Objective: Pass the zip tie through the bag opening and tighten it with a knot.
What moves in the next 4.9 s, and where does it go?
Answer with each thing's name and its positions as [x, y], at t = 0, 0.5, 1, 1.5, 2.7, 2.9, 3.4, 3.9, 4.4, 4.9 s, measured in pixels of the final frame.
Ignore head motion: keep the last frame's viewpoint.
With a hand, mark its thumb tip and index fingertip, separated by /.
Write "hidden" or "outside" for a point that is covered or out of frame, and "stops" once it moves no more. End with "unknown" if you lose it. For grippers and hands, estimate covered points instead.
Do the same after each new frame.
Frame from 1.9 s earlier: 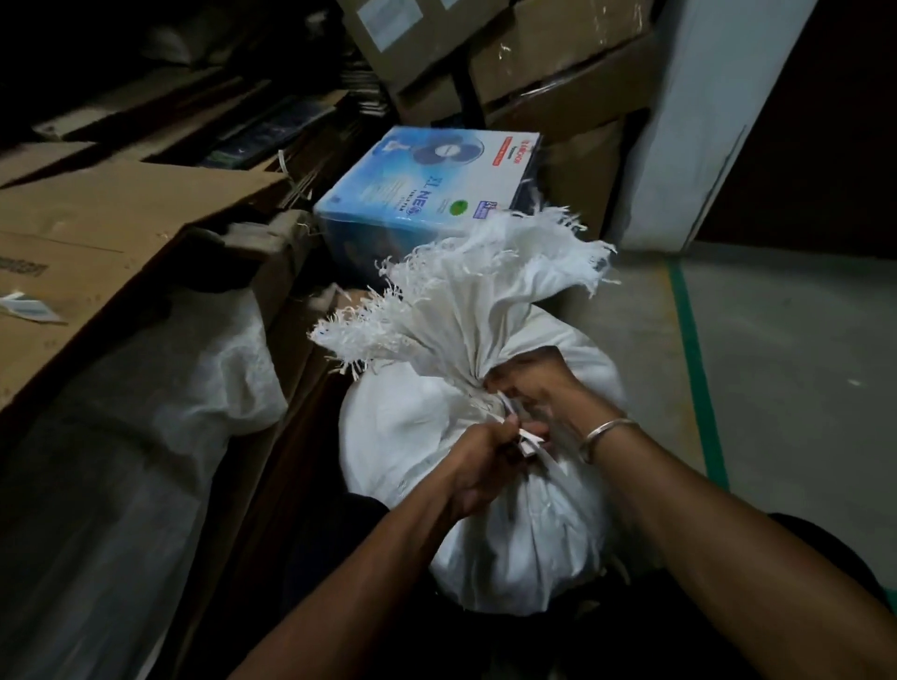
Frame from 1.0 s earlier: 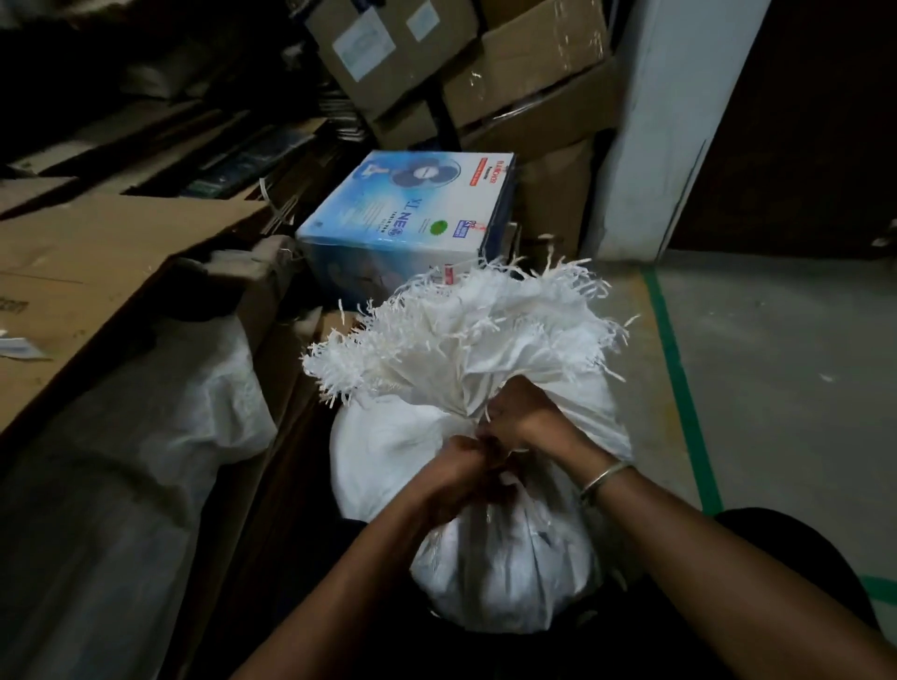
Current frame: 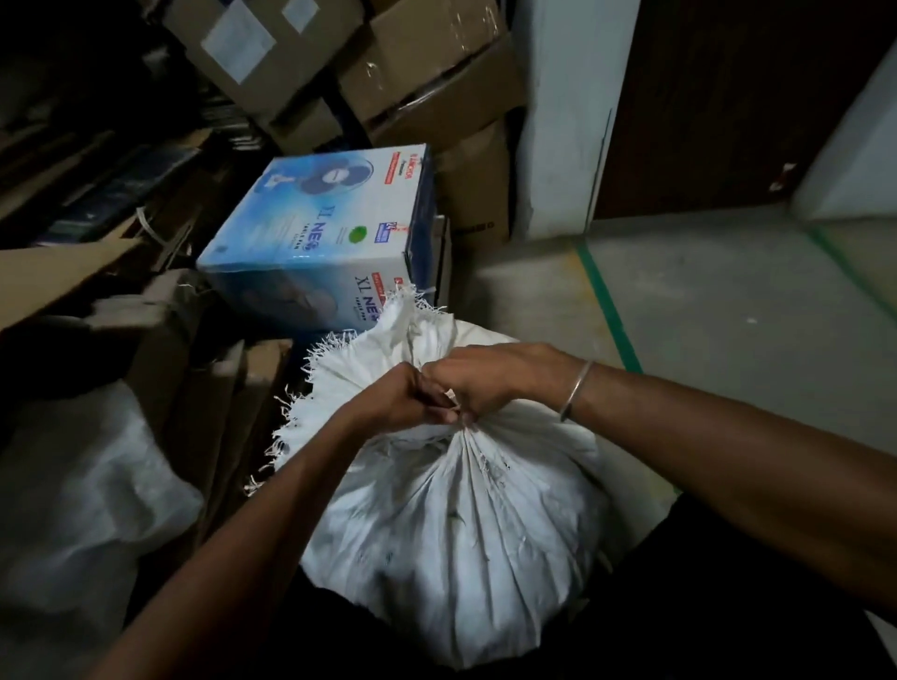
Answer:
white woven sack: [448, 477] [441, 478] [440, 479] [436, 477] [433, 483] stops
white plastic zip tie: [453, 398] [457, 399] [462, 393] [458, 391] [458, 384] [446, 389] [443, 387] [447, 384] stops
left hand: [450, 420]/[454, 410] [455, 421]/[453, 423] [456, 424]/[456, 428] [450, 377]/[451, 404] [440, 380]/[459, 385] [441, 386]/[453, 383] [433, 383]/[450, 394] [435, 390]/[451, 379] [440, 399]/[454, 355] [442, 403]/[446, 375]
right hand: [463, 415]/[445, 394] [460, 402]/[446, 379] [471, 405]/[478, 393] [465, 381]/[455, 384] [461, 397]/[459, 390] [456, 403]/[446, 399] [483, 388]/[479, 392] [483, 390]/[483, 401] [481, 386]/[483, 397] [481, 398]/[485, 408]

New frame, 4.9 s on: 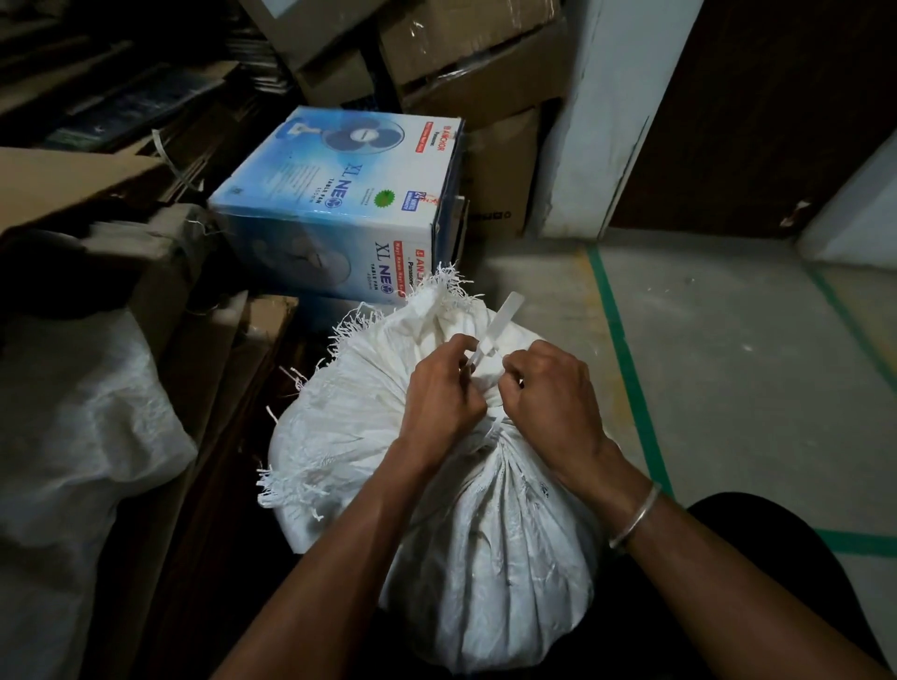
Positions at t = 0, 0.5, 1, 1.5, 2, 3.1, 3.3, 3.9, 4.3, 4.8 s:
white woven sack: [451, 465] [449, 466] [453, 466] [450, 468] [449, 457] [459, 453] [460, 445] [466, 451] [463, 448] [460, 446]
white plastic zip tie: [484, 356] [487, 361] [491, 367] [493, 377] [495, 371] [506, 375] [509, 382] [498, 372] stops
left hand: [471, 380]/[478, 352] [479, 379]/[482, 360] [477, 386]/[486, 366] [471, 391]/[485, 360] [511, 374]/[493, 360] [518, 377]/[500, 368] [518, 379]/[495, 382] [504, 374]/[493, 371] [506, 400]/[492, 385] [515, 371]/[495, 375]
right hand: [515, 380]/[517, 391] [511, 374]/[508, 375] [508, 374]/[524, 366] [499, 377]/[511, 362] [505, 387]/[498, 365] [518, 382]/[516, 372] [509, 350]/[509, 359] [498, 363]/[505, 363] [500, 339]/[502, 353] [503, 336]/[503, 347]

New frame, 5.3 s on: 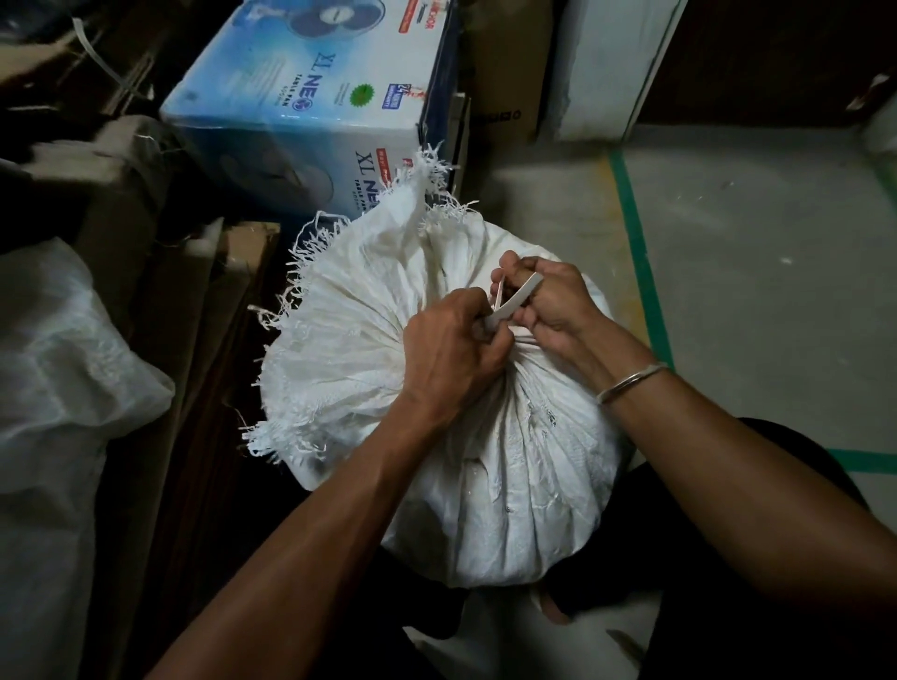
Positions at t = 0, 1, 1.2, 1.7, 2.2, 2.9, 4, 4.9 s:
white plastic zip tie: [496, 314] [486, 320] [485, 330] [488, 339] [489, 335] [481, 325] [478, 347] [474, 362]
left hand: [500, 321]/[481, 325] [489, 329]/[470, 337] [483, 341]/[464, 347] [485, 354]/[472, 358] [488, 354]/[474, 352] [472, 352]/[465, 345] [461, 355]/[460, 349] [468, 369]/[462, 362]
right hand: [498, 259]/[502, 270] [491, 264]/[477, 281] [489, 270]/[481, 288] [501, 269]/[492, 277] [507, 258]/[497, 271] [517, 227]/[485, 218] [475, 249]/[466, 246] [491, 315]/[460, 325]

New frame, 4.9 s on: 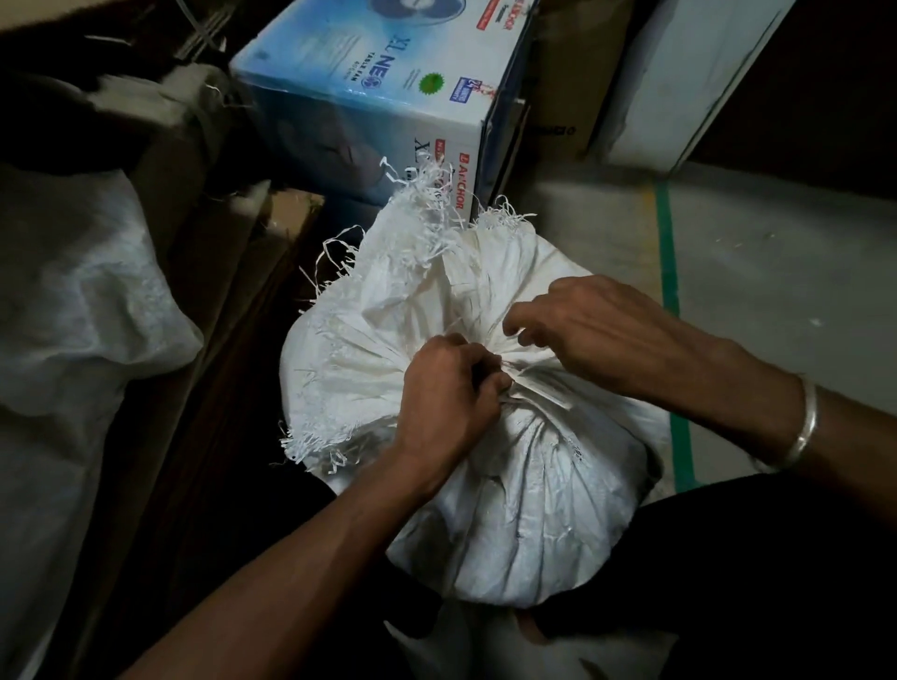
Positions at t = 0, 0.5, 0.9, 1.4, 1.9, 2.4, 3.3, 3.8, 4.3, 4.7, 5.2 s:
white plastic zip tie: [514, 367] [515, 368] [514, 368] [500, 372] [494, 386] [496, 348] [493, 343] [480, 353] stops
left hand: [506, 373]/[501, 365] [507, 372]/[486, 366] [507, 372]/[485, 365] [463, 349]/[469, 330] [494, 396]/[483, 355] [480, 355]/[478, 328] [478, 324]/[480, 316] [457, 355]/[466, 332] [451, 340]/[448, 309] [453, 354]/[456, 348] [467, 364]/[467, 353]
right hand: [541, 323]/[507, 327] [540, 318]/[526, 338] [541, 327]/[524, 342] [543, 351]/[536, 366] [517, 366]/[508, 376] [533, 317]/[508, 326] [522, 328]/[506, 297] [502, 356]/[502, 351] [486, 349]/[487, 348] [486, 353]/[488, 354] [488, 354]/[497, 352]

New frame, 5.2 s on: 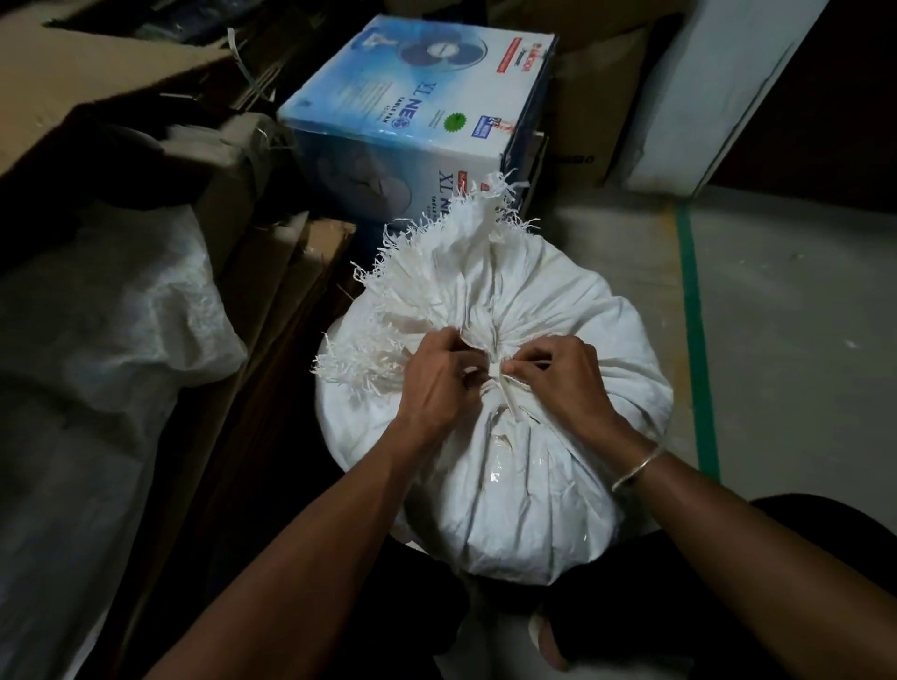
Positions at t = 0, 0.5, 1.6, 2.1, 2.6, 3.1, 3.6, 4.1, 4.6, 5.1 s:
white plastic zip tie: [496, 369] [496, 372] [504, 370] [514, 371] [499, 377] [498, 373] [499, 366] [505, 368] [505, 361] [496, 357]
left hand: [486, 376]/[486, 365] [481, 375]/[488, 365] [484, 374]/[492, 362] [491, 381]/[497, 359] [500, 386]/[494, 365] [497, 373]/[491, 351] [474, 360]/[482, 346] [496, 361]/[493, 353] [488, 356]/[483, 355] [476, 357]/[471, 346]
right hand: [505, 366]/[514, 364] [506, 367]/[509, 372] [520, 366]/[517, 369] [526, 368]/[524, 364] [506, 377]/[513, 373] [497, 369]/[527, 385] [512, 374]/[512, 371] [507, 367]/[514, 369] [513, 364]/[527, 364] [503, 362]/[499, 336]

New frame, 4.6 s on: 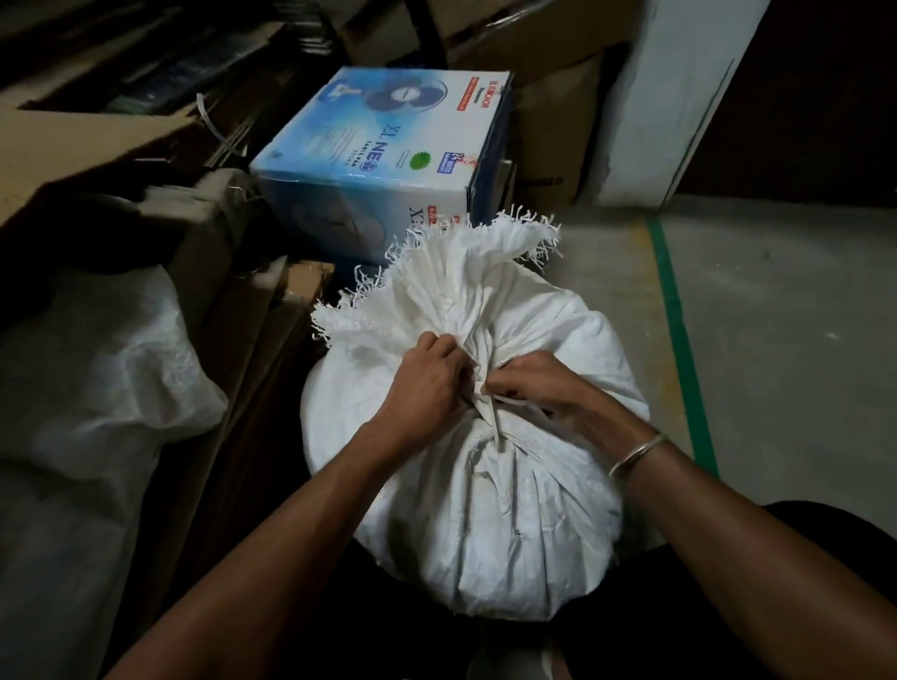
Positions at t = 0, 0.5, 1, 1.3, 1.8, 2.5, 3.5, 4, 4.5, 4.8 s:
left hand: [464, 386]/[460, 384] [453, 387]/[448, 376] [455, 392]/[461, 391] [449, 382]/[452, 381] [429, 376]/[430, 368] [438, 379]/[431, 376] [477, 356]/[421, 334] [459, 373]/[410, 316] [443, 398]/[395, 329] [382, 408]/[368, 377]
right hand: [488, 392]/[501, 391] [478, 390]/[473, 365] [477, 394]/[480, 377] [480, 396]/[483, 377] [491, 398]/[491, 376] [491, 394]/[489, 381] [481, 388]/[486, 376] [480, 400]/[493, 352] [513, 363]/[518, 341] [569, 387]/[579, 360]

